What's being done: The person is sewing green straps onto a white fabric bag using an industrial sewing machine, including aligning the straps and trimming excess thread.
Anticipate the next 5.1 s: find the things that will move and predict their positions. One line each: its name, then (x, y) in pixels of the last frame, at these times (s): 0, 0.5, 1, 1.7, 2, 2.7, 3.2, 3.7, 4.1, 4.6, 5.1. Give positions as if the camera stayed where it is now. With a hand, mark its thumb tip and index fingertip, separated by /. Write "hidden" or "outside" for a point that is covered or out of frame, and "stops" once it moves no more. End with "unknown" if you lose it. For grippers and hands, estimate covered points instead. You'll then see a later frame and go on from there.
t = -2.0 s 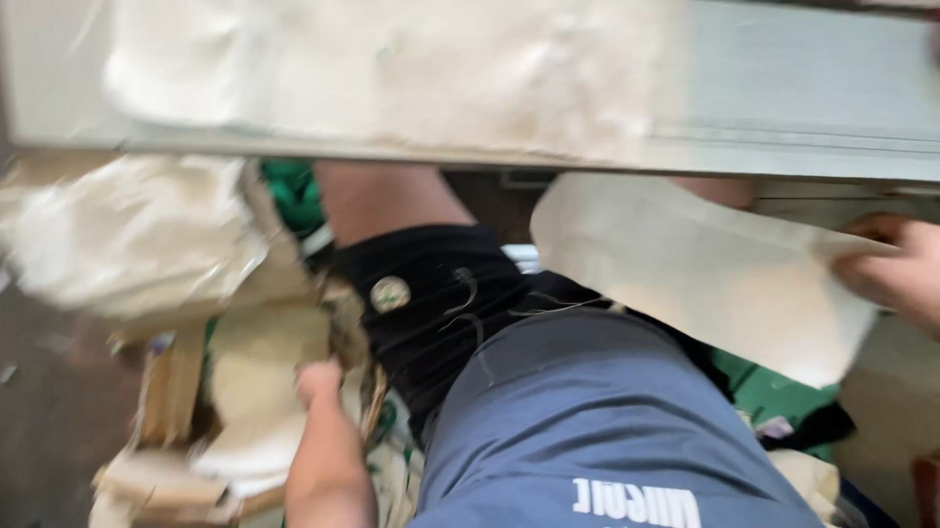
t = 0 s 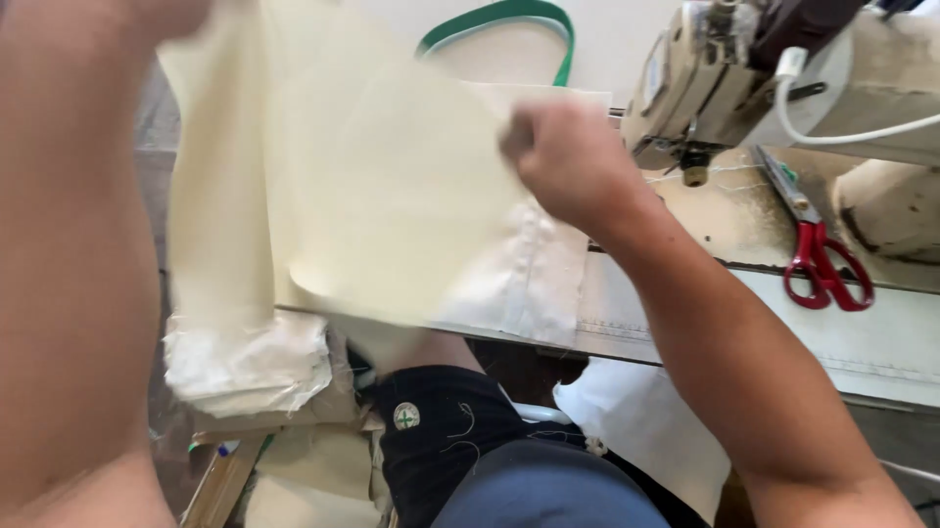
cream fabric sheet: (338, 169) (435, 118) (451, 221) (454, 202) (449, 210) (443, 211) (450, 215) (456, 215) (455, 215) (446, 213) (455, 211)
left hand: (261, 85)/(258, 85) (254, 177)/(294, 160) (309, 288)/(340, 261) (368, 142)/(331, 87) (310, 234)/(284, 222) (314, 240)/(301, 246) (313, 235)/(304, 207) (321, 301)/(259, 258) (311, 319)/(273, 294) (308, 314)/(268, 292) (344, 276)/(300, 242)
right hand: (531, 155)/(519, 164) (574, 236)/(551, 233) (560, 322)/(548, 321) (565, 327)/(553, 321) (578, 336)/(569, 312) (597, 334)/(584, 328) (606, 339)/(584, 330) (597, 333)/(580, 323) (599, 334)/(581, 329) (605, 333)/(587, 332) (603, 342)/(586, 336)

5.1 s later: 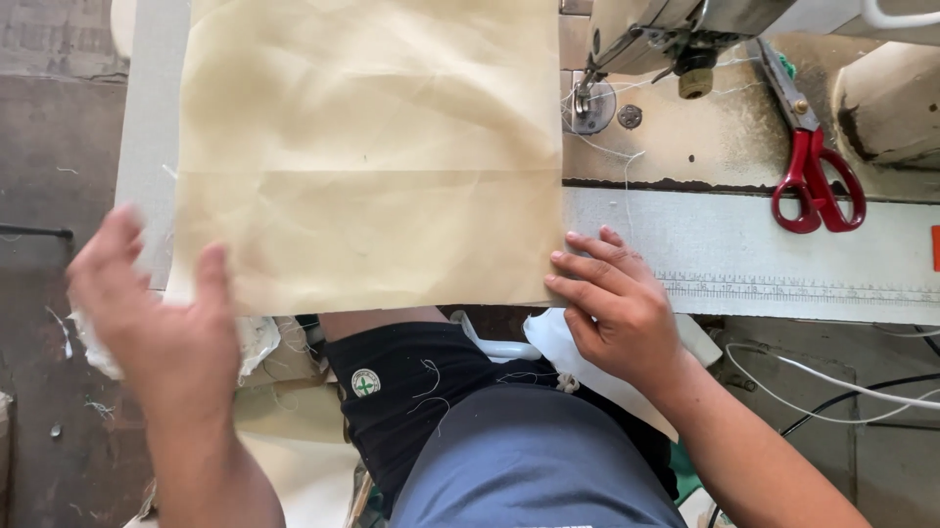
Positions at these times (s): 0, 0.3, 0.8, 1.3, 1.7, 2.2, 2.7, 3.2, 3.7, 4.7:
cream fabric sheet: (370, 139) (364, 125) (373, 143) (373, 143) (373, 143) (373, 143) (373, 143) (373, 143) (373, 143) (346, 78)
white hemmed fabric pocket piece: (609, 374) (609, 374) (609, 374) (624, 351) (590, 345) (498, 447) (390, 214) (372, 227) (370, 227) (388, 247)
left hand: (229, 244)/(145, 207) (528, 136)/(536, 85) (559, 257)/(584, 231) (849, 502)/(798, 364) (678, 488)/(687, 404) (420, 444)/(444, 424) (453, 125)/(430, 124) (463, 149)/(441, 143) (465, 154)/(443, 142) (437, 151)/(433, 102)
right hand: (568, 289)/(549, 284) (567, 289)/(549, 284) (756, 316)/(724, 317) (684, 336)/(691, 315) (670, 478)/(659, 469) (576, 458)/(553, 412) (566, 255)/(542, 244) (559, 264)/(557, 268) (569, 265)/(552, 271) (537, 276)/(538, 271)

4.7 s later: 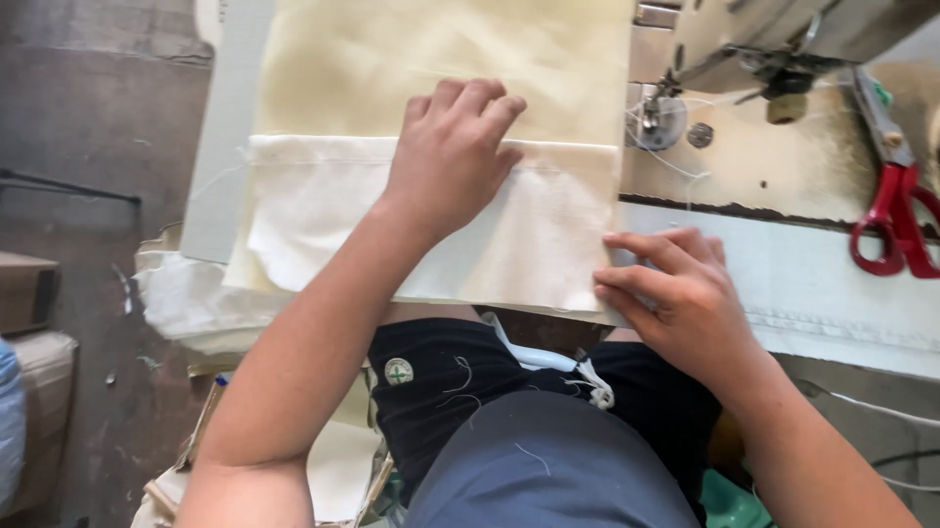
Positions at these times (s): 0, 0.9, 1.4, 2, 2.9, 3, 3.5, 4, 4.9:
cream fabric sheet: (433, 73) (457, 89) (482, 59) (487, 48) (481, 46) (481, 46) (495, 29) outside outside
white hemmed fabric pocket piece: (448, 242) (427, 195) (458, 164) (453, 160) (454, 157) (456, 156) (459, 146) (468, 92) (464, 25)
left hand: (509, 151)/(513, 103) (593, 205)/(607, 155) (621, 183)/(644, 130) (622, 184)/(645, 138) (636, 218)/(643, 139) (636, 222)/(642, 137) (633, 235)/(641, 136) (646, 169)/(657, 70) (667, 91)/(673, 6)
right hand: (599, 288)/(601, 282) (609, 281)/(608, 250) (632, 260)/(639, 199) (633, 254)/(642, 193) (704, 172)/(703, 138) (687, 239)/(671, 211) (668, 268)/(643, 250) (676, 211)/(653, 190) outside

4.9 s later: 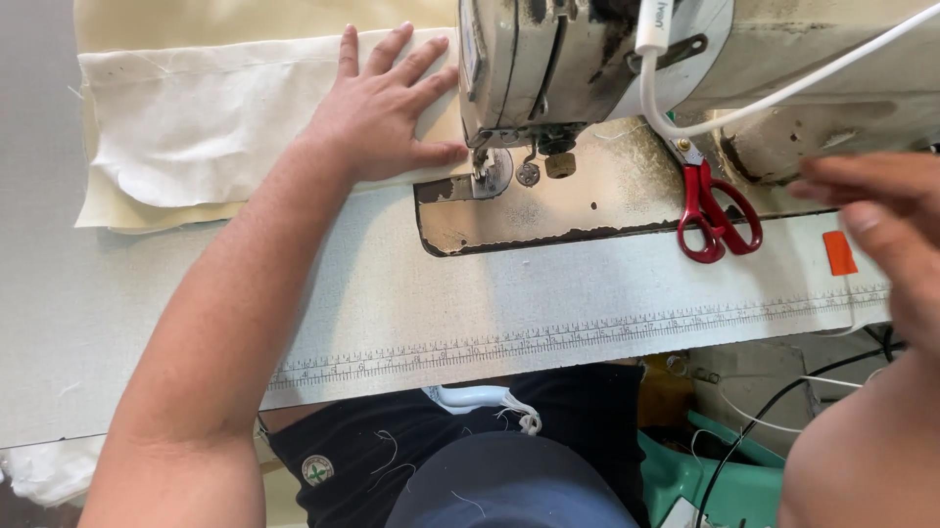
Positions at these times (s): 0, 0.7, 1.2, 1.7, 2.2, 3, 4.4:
cream fabric sheet: (272, 21) outside stops
white hemmed fabric pocket piece: (264, 120) (282, 114) stops
white sewing thread: hidden hidden (500, 220) (487, 273) (509, 234) (558, 146) (551, 105)
left hand: (473, 150)/(462, 66) (520, 71)/(526, 75) (457, 333)/(457, 327) (535, 195)/(506, 176) (576, 344)/(569, 330) (538, 157)/(519, 134) (533, 58)/(524, 93)
right hand: (841, 207)/(814, 165) (591, 287)/(571, 269) (533, 231)/(493, 213) (483, 327)/(471, 326) (639, 419)/(488, 230) (582, 152)/(596, 142) (561, 105)/(581, 99)

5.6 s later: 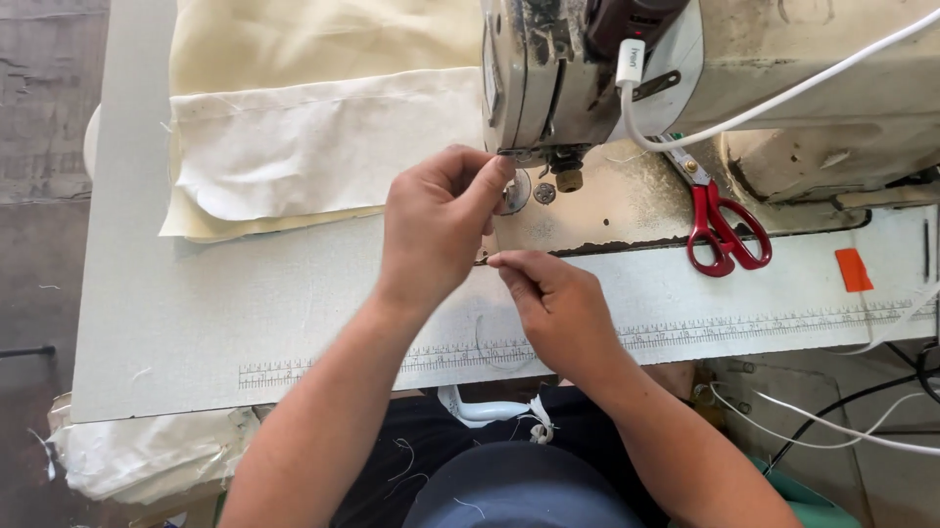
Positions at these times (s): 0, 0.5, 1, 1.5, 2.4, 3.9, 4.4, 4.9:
white sewing thread: (486, 261) (486, 336) (480, 290) (487, 290) (493, 185) (491, 271) (498, 297) (493, 302)
left hand: (503, 158)/(511, 176) (515, 199)/(511, 180) (475, 311)/(468, 312) (479, 277)/(480, 275) (484, 182)/(485, 175) (483, 372)/(485, 379) (498, 425)/(494, 430) (497, 421)/(496, 426)
right hand: (505, 263)/(487, 260) (548, 264)/(549, 222) (521, 326)/(507, 298) (492, 298)/(490, 283) (507, 191)/(509, 200) (871, 227)/(833, 203) unknown

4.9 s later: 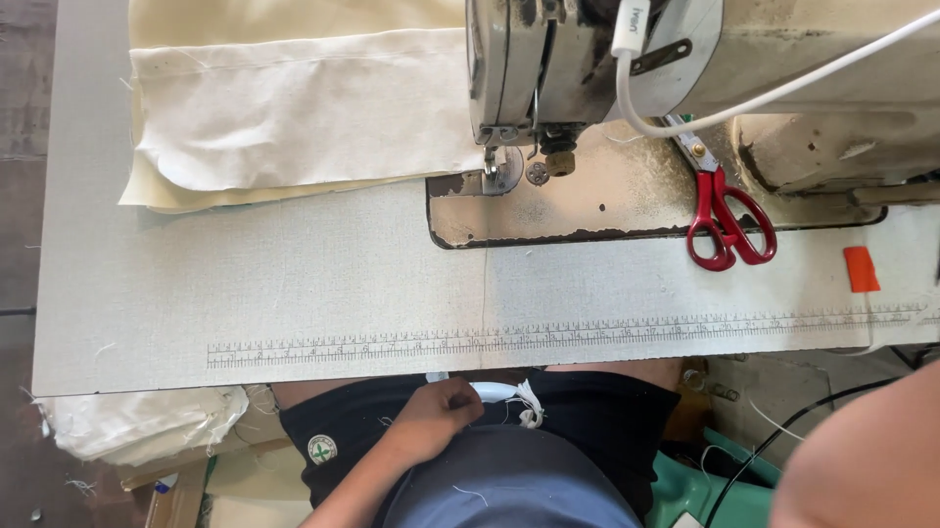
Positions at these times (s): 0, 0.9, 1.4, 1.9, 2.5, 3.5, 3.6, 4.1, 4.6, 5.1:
red-handled scissors: (711, 180) (711, 180) (708, 261) (526, 410) (704, 274) (685, 190) stops
white sewing thread: (483, 286) (493, 292) (485, 300) (483, 259) (477, 138) stops
left hand: (481, 409)/(480, 413) (504, 438)/(512, 436) (458, 255)/(462, 279) (472, 262)/(468, 274) (472, 143)/(463, 143) (471, 150)/(474, 155) stops

